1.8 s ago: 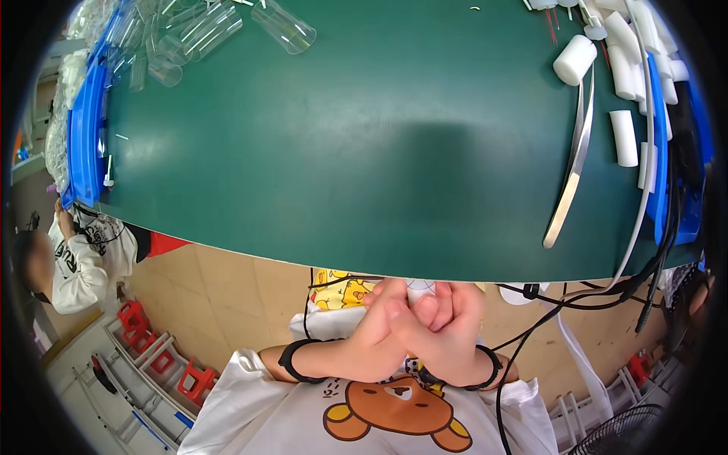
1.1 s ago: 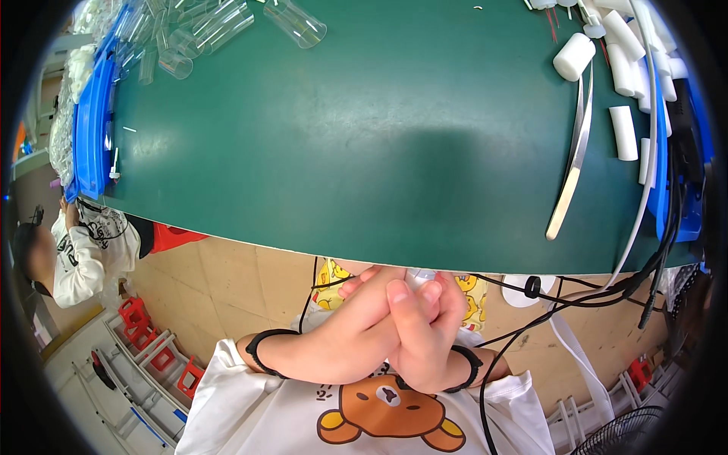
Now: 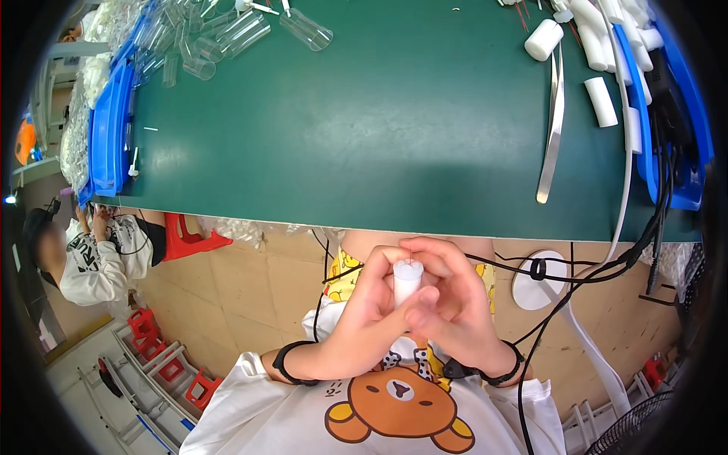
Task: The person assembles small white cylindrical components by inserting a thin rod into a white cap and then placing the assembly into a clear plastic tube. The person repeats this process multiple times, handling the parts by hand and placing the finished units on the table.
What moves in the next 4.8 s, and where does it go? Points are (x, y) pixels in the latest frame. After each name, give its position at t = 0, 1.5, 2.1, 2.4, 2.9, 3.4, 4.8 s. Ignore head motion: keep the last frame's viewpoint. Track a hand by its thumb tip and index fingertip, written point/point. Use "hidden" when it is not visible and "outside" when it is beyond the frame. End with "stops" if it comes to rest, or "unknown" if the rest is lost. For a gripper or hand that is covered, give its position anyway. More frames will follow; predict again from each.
assembled white cartridge in clear tube: (407, 283) (419, 267) (422, 265) (424, 257) (418, 246) (415, 254) (360, 343)
left hand: (420, 293)/(424, 265) (441, 268)/(441, 277) (440, 260)/(452, 264) (440, 259)/(452, 257) (433, 248)/(445, 259) (428, 259)/(427, 277) (322, 326)/(412, 358)
right hand: (400, 318)/(411, 240) (403, 301)/(399, 252) (417, 297)/(409, 250) (419, 287)/(414, 245) (403, 266)/(399, 242) (384, 275)/(395, 235) (353, 373)/(383, 336)

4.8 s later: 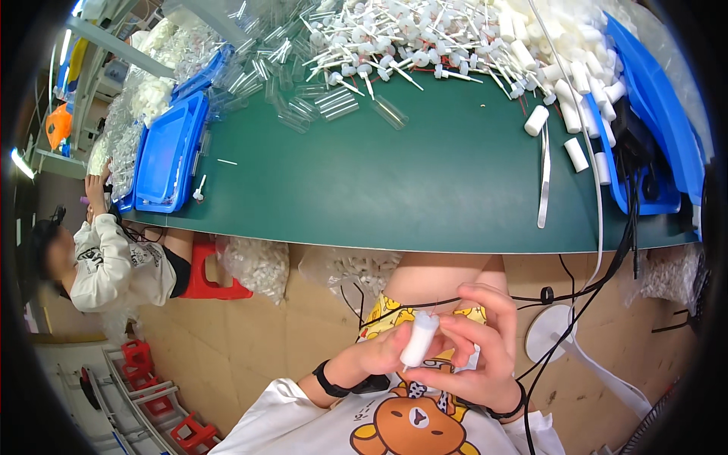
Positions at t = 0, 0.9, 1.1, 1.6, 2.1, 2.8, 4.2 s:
assembled white cartridge in clear tube: (419, 340) (366, 273) hidden hidden hidden hidden hidden
left hand: (393, 321)/(457, 356) (369, 273)/(362, 266) (374, 280)/(365, 274) (359, 309)/(344, 293) (380, 307)/(394, 278) (372, 171)/(368, 181) (366, 171)/(365, 180)
right hand: (411, 368)/(444, 318) (396, 311)/(399, 286) (388, 310)/(390, 290) (416, 297)/(421, 263) (441, 224)/(442, 193) (406, 58)/(403, 42) (534, 122)/(543, 123)

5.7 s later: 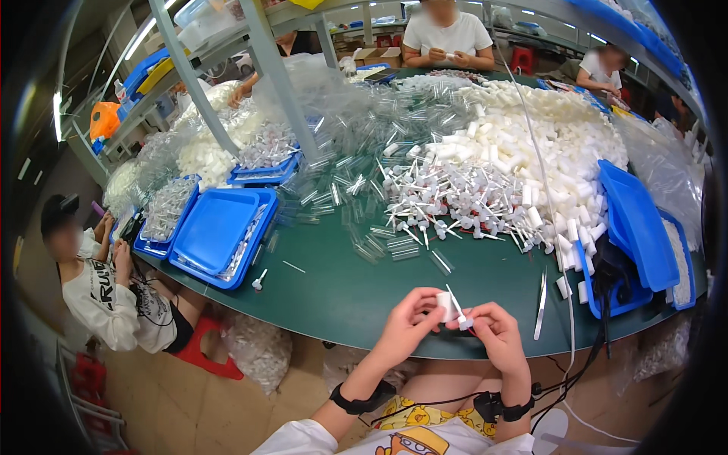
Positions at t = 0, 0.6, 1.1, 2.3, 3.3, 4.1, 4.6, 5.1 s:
white foam cylinder: (447, 307) (433, 302) (431, 307) (457, 317) (461, 326) (462, 318) (462, 311) (442, 288)
thin white rod with cap: (462, 317) (476, 329) (477, 329) (482, 321) (465, 319) (463, 318) (464, 310) (437, 285)
left hand: (438, 308)/(441, 293) (428, 310)/(433, 290) (428, 314)/(431, 300) (454, 321)/(460, 304) (456, 327)/(463, 311) (459, 330)/(452, 316) (452, 321)/(453, 315) (417, 300)/(412, 288)
right hand: (474, 320)/(469, 316) (482, 325)/(480, 330) (484, 319)/(483, 327) (481, 321)/(472, 304) (465, 324)/(461, 307) (467, 321)/(462, 307) (458, 321)/(456, 305) (440, 296)/(448, 282)

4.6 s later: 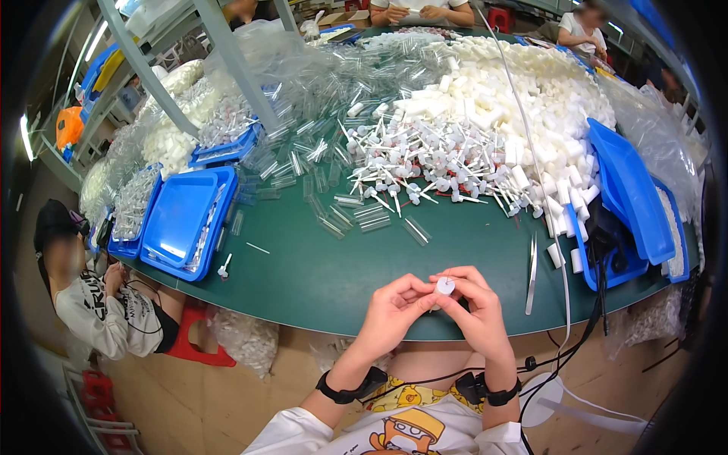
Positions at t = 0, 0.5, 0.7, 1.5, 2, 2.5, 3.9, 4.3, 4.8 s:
white foam cylinder: (442, 291) (421, 267) (428, 273) (488, 292) (472, 296) (458, 303) (453, 303) (459, 311) (444, 312)
thin white rod with cap: (446, 286) (413, 259) (418, 265) (499, 284) (492, 294) (476, 302) (473, 301) (480, 309) (464, 308)
clear plastic tube: (417, 231) (414, 231) (424, 234) (441, 273) (452, 299) (440, 303) (433, 306) (441, 314) (436, 314)
left hand: (433, 298)/(434, 291) (393, 276)/(386, 264) (394, 275)/(385, 259) (426, 287)/(425, 258) (443, 312)/(453, 288) (445, 312)/(447, 291) (449, 314)/(453, 295) (458, 321)/(460, 296) (453, 321)/(450, 309)
right hand: (440, 299)/(436, 280) (417, 272)/(426, 255) (421, 278)/(428, 262) (486, 297)/(487, 280) (467, 307)/(477, 283) (455, 309)/(462, 293) (461, 307)/(466, 293) (465, 313)/(471, 302) (453, 315)/(455, 302)

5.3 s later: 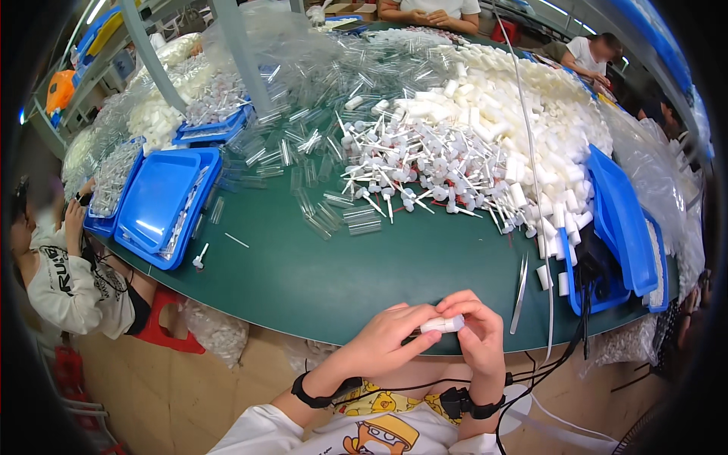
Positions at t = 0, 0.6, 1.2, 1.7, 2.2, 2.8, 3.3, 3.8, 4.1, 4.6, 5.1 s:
white foam cylinder: (439, 326) (425, 323) (429, 360) (412, 388) (397, 394) (408, 390) (411, 401) (388, 398) (386, 384) (392, 369) (390, 375)
thin white rod with cap: (457, 323) (441, 319) (439, 351) (419, 382) (409, 381) (419, 381) (424, 395) (395, 389) (386, 374) (394, 362) hidden
clear plastic tube: (432, 328) (421, 326) (427, 362) (412, 389) (396, 395) (407, 391) (410, 402) (388, 399) (386, 385) (392, 370) (390, 375)
left hand: (434, 336)/(442, 319) (430, 332)/(437, 312) (426, 351)/(443, 350) (410, 371)/(419, 390) (394, 375)/(406, 384) (414, 397)/(420, 381) (433, 408)/(427, 395) (389, 397)/(404, 392) (377, 380)/(397, 385) (395, 367)/(400, 377) (396, 374)/(399, 387)
right hand: (453, 327)/(447, 314) (437, 325)/(427, 305) (449, 344)/(423, 327) (424, 369)/(381, 376) (410, 382)/(372, 378) (425, 387)/(398, 367) (420, 393)/(380, 369) (404, 393)/(380, 363) (375, 394)/(376, 365) (374, 383)/(382, 363) (371, 385)/(379, 368)

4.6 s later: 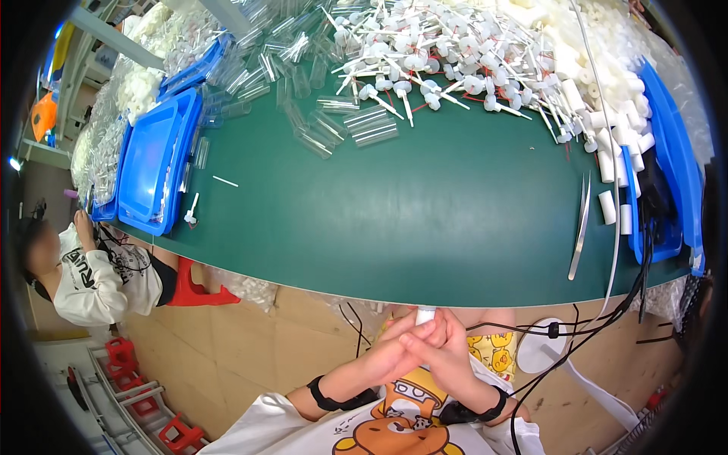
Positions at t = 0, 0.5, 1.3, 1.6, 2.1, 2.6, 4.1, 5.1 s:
white foam cylinder: (424, 318) (421, 326) (419, 323) (421, 321) (421, 313) (411, 348) (448, 354) (448, 355)
thin white rod with cap: (427, 309) hidden hidden (421, 314) (421, 305) (414, 338) (455, 348) (453, 349)
clear plastic tube: (424, 320) (421, 326) (419, 323) (421, 321) (421, 314) (410, 349) (447, 356) (447, 356)
left hand: (428, 317)/(433, 329) (429, 326)/(432, 342) (425, 326)/(432, 332) (427, 324)/(432, 326) (429, 312)/(437, 319) (419, 356)/(423, 345) (451, 357)/(464, 347) (448, 358)/(461, 352)
right hand: (403, 338)/(412, 310) (399, 341)/(408, 318) (401, 330)/(403, 314) (404, 333)/(402, 322) (411, 324)/(400, 307) (422, 350)/(395, 321) (454, 368)/(434, 335) (451, 368)/(434, 334)

